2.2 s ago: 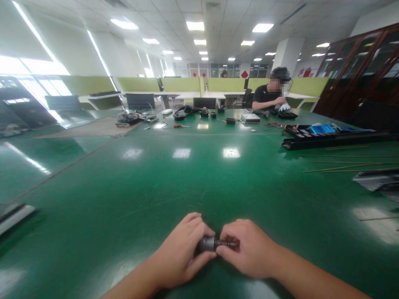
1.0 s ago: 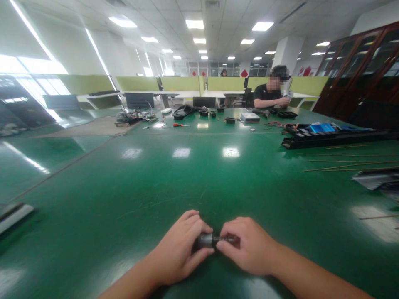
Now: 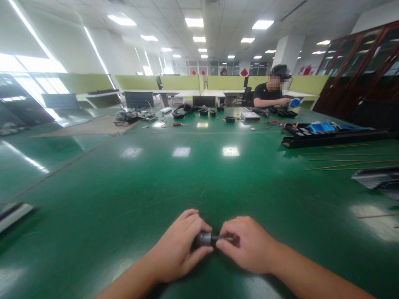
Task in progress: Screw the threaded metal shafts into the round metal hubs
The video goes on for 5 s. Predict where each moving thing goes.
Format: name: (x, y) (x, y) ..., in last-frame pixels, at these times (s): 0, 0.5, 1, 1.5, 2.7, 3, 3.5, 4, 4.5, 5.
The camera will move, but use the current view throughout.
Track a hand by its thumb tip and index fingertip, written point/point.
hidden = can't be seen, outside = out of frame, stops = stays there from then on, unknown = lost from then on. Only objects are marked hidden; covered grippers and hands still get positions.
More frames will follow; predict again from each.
round metal hub: (204, 239) (205, 239) (205, 239) (204, 239) (202, 236) (201, 235) stops
right hand: (219, 245)/(224, 247) (219, 244)/(224, 247) (219, 245)/(224, 247) (219, 244)/(224, 246) (219, 243)/(226, 246) (220, 241)/(226, 245) (220, 239)/(226, 243) stops

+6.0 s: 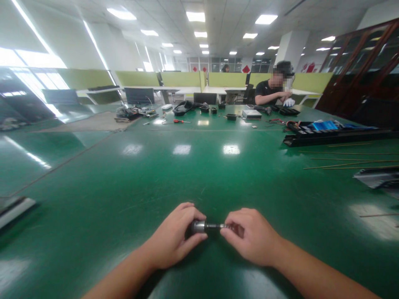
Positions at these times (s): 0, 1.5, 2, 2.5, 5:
round metal hub: (199, 227) (151, 200) (98, 228) outside (116, 200)
threaded metal shaft: (219, 226) (227, 238) (222, 241) hidden hidden
left hand: (203, 235)/(204, 224) (169, 205)/(166, 193) unknown
right hand: (222, 231)/(230, 237) (218, 245)/(225, 246) (214, 249)/(220, 251) (217, 237)/(230, 255) (214, 241)/(213, 243)

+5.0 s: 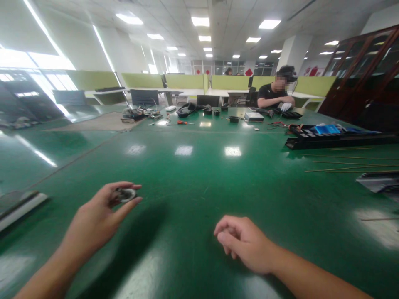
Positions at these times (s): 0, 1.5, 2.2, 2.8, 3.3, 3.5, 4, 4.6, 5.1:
round metal hub: (127, 195) (209, 235) (208, 234) stops
left hand: (145, 194)/(136, 186) (217, 247)/(214, 235) (217, 246)/(214, 233) (215, 244)/(214, 231) stops
right hand: (217, 237)/(215, 240) (224, 244)/(220, 240) (224, 244)/(221, 240) stops

